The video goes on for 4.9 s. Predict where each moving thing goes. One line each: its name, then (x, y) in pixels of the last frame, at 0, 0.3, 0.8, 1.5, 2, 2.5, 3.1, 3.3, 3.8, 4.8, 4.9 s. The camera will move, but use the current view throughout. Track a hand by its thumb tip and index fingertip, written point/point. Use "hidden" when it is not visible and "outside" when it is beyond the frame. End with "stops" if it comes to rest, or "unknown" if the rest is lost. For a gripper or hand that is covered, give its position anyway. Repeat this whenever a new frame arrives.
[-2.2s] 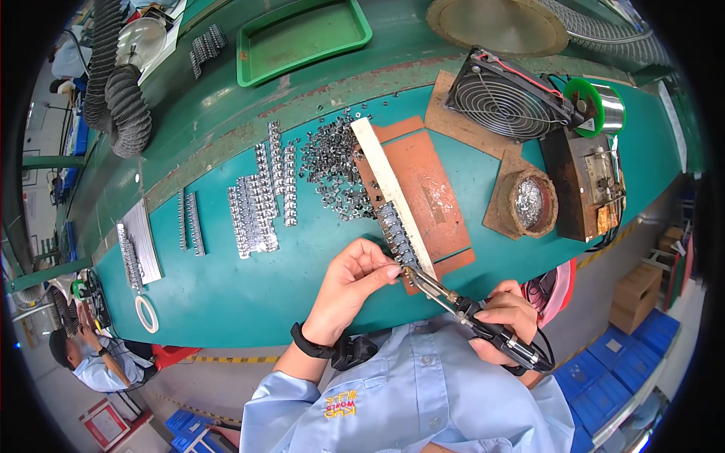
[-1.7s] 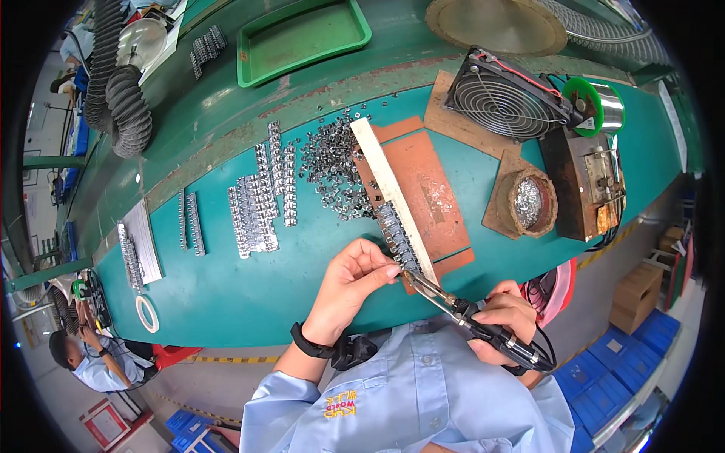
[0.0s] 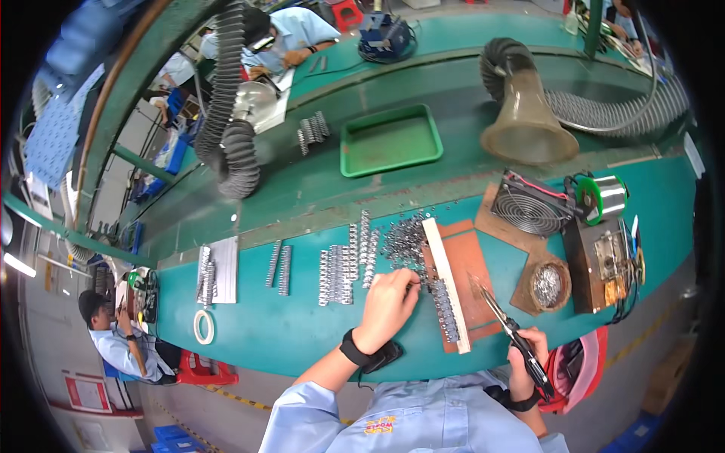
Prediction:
black soldering iron: (518, 339) (518, 334) (523, 333) (512, 336) (509, 336) (506, 336) (508, 335) (512, 347) (499, 376) stops
tiny black switch: hidden hidden (413, 308) (425, 337) (433, 342) (438, 336) (440, 336) (442, 335) (444, 334) hidden hidden
left hand: (415, 289)/(414, 283) (411, 286)/(410, 282) (410, 313)/(416, 301) (422, 339)/(424, 331) (431, 342)/(428, 337) (434, 337)/(429, 332) (436, 339)/(437, 339) stops
right hand: (508, 353)/(519, 336) (513, 346)/(522, 332) (514, 336)/(521, 321) (505, 347)/(514, 329) (499, 352)/(512, 331) (497, 353)/(511, 334) (500, 354)/(512, 333) (504, 365)/(517, 343) (488, 394)/(501, 373) stops

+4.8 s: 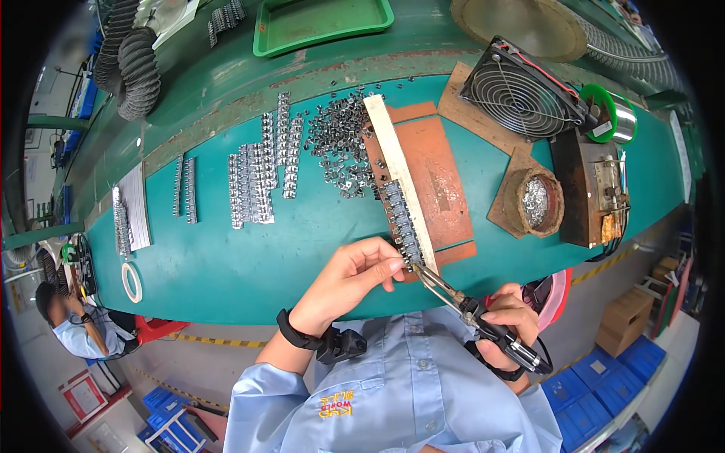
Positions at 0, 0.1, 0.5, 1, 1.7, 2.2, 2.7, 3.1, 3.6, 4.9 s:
black soldering iron: (481, 320) (480, 320) (477, 320) (497, 289) (482, 248) (483, 248) (483, 248) (481, 247) (481, 248) (476, 329)
tiny black switch: hidden hidden hidden hidden hidden (381, 264) (394, 274) (400, 270) (402, 271) (408, 272)
right hand: (471, 345)/(488, 317) (469, 345)/(485, 318) (465, 344)/(481, 318) (476, 320)/(501, 289) (466, 269)/(488, 242) (465, 269)/(487, 241) (464, 268)/(487, 240) (465, 269)/(486, 241) (463, 271)/(486, 242) (464, 351)/(480, 329)

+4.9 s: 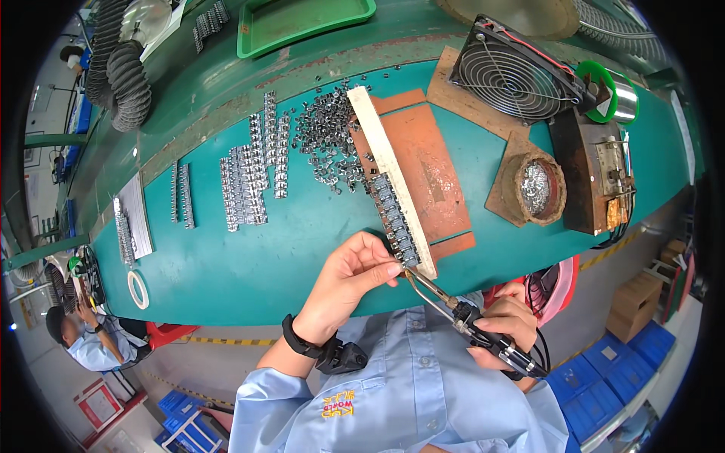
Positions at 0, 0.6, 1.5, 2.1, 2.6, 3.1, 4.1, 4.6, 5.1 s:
black soldering iron: (477, 324) (541, 283) (483, 321) (478, 323) (486, 321) (480, 321) (481, 323) (516, 308) (525, 277)
left hand: (396, 266)/(386, 259) (396, 268)/(387, 259) (399, 270)/(404, 271) stops
right hand: (465, 346)/(480, 324) (523, 297)/(550, 279) (472, 345)/(492, 317) (469, 347)/(488, 319) (475, 346)/(495, 317) (470, 345)/(488, 317) (471, 348)/(490, 318) (497, 336)/(522, 308) (506, 290)/(532, 272)

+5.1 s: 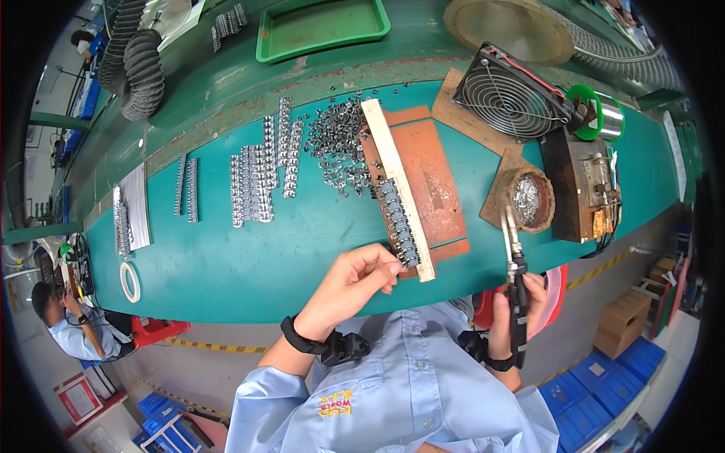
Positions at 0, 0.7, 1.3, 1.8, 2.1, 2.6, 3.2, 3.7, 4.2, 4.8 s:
black soldering iron: (517, 283) (473, 254) (461, 263) (475, 258) (473, 256) (474, 250) (475, 256) (477, 256) (439, 249) (462, 256)
circuit board strip with black switches: (398, 223) (399, 222) (399, 220) (405, 219) (408, 214) (404, 203) (400, 214) (398, 222) stops
left hand: (397, 266)/(399, 272) (389, 266)/(393, 253) (408, 270)/(400, 246) (416, 257)/(406, 240) (410, 249)/(401, 228) (404, 234)/(393, 207) (405, 247)/(397, 214) (402, 267)/(392, 240) (404, 270)/(391, 246) (392, 268)/(394, 262)
right hand: (499, 296)/(524, 277) (447, 275)/(468, 246) (433, 275)/(447, 256) (447, 271)/(464, 249) (450, 270)/(466, 250) (450, 268)/(465, 248) (452, 271)/(467, 251) (452, 274)/(468, 251) (416, 273)/(421, 258) (433, 282)/(448, 263)

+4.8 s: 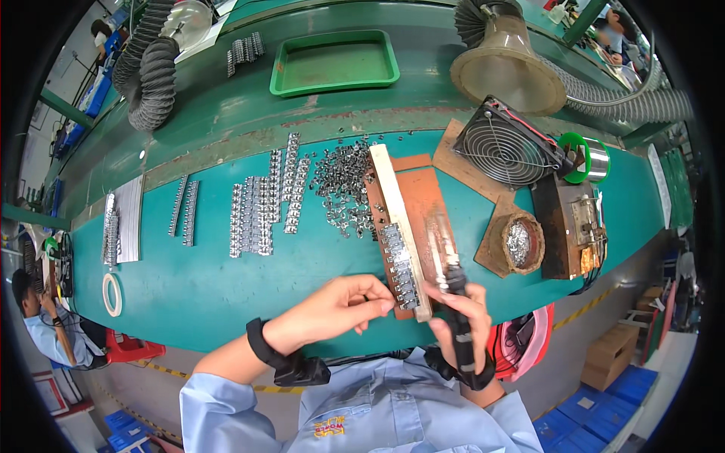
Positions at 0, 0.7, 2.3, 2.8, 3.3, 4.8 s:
black soldering iron: (457, 294) (464, 352) (467, 353) (475, 351) (530, 320) (446, 293)
left hand: (388, 307)/(389, 302) (390, 303)/(393, 309) (391, 303)/(395, 307) (390, 304)/(394, 308) (393, 303)/(396, 307) (388, 296)/(391, 281)
right hand: (427, 320)/(444, 301) (457, 381)/(463, 349) (459, 379)/(464, 348) (458, 379)/(465, 345) (514, 331)/(537, 309) (425, 300)/(440, 294)

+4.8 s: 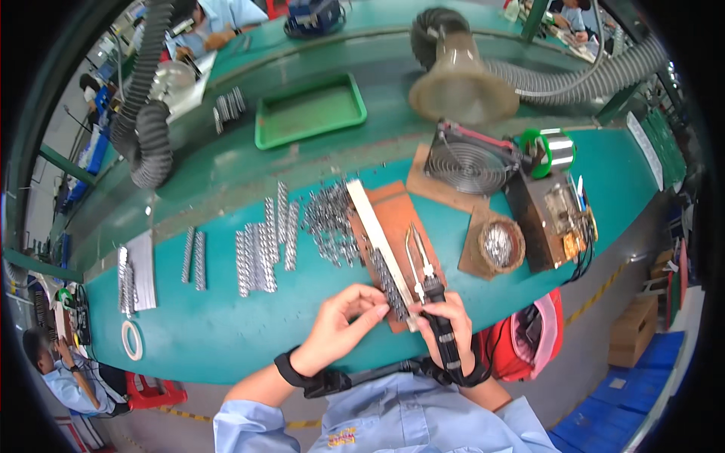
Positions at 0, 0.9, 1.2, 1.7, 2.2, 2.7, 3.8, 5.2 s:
black soldering iron: (436, 304) (448, 292) (447, 294) (447, 295) (446, 297) (445, 301) (447, 304) (434, 300)
circuit board strip with black switches: (389, 284) (256, 259) (196, 264) (199, 258) stops
silver-gray circuit board strip: (241, 264) (241, 264) (241, 264) (238, 264) (215, 271) (331, 338) (392, 293) (390, 293)
left hand: (384, 314)/(385, 300) (271, 275)/(267, 270) (203, 265)/(193, 261) (239, 254)/(236, 252) (217, 257)/(223, 251) (334, 332)/(346, 302) (384, 283)/(375, 279) (393, 294)/(377, 273)
right hand: (420, 313)/(430, 305) (433, 307)/(441, 293) (432, 309)/(441, 295) (430, 311)/(441, 297) (430, 312)/(438, 302) (427, 313)/(438, 300) (429, 318)/(439, 308) (406, 327)/(423, 305)

